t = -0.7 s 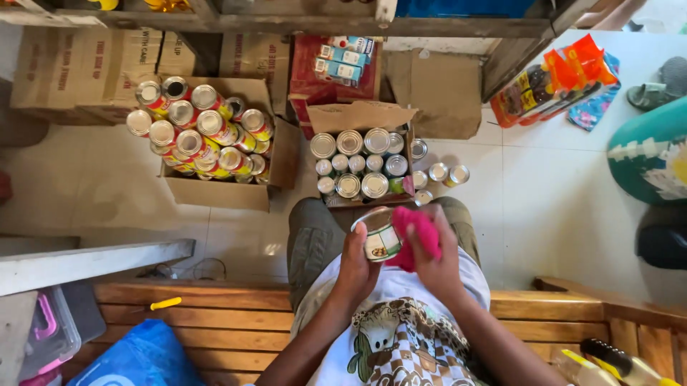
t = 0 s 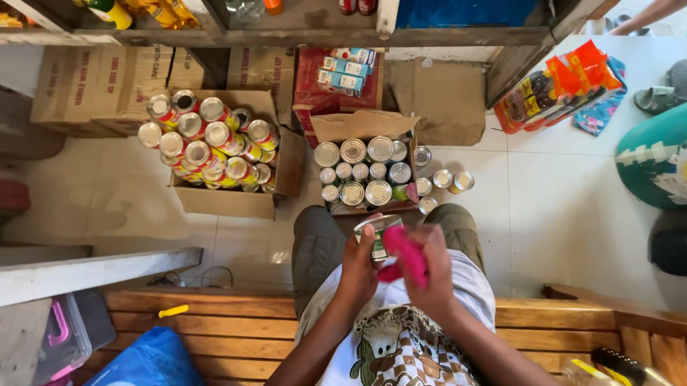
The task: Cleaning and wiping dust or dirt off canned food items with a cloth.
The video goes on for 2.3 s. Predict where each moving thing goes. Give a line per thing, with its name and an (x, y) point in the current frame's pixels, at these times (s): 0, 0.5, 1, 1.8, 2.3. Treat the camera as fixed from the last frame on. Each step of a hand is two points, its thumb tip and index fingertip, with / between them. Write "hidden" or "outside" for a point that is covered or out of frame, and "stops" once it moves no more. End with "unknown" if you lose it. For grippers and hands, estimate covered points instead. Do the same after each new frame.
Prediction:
pink cloth: (405, 255) (402, 254) (406, 260) (419, 245) (404, 250)
left hand: (367, 226)/(379, 218) (353, 221)/(381, 219) (353, 224)/(379, 217) (368, 229)/(385, 218) (363, 242)/(372, 224)
right hand: (398, 246)/(402, 238) (395, 242)/(404, 237) (395, 248)/(403, 243) (405, 233)/(408, 227) (395, 237)/(390, 224)

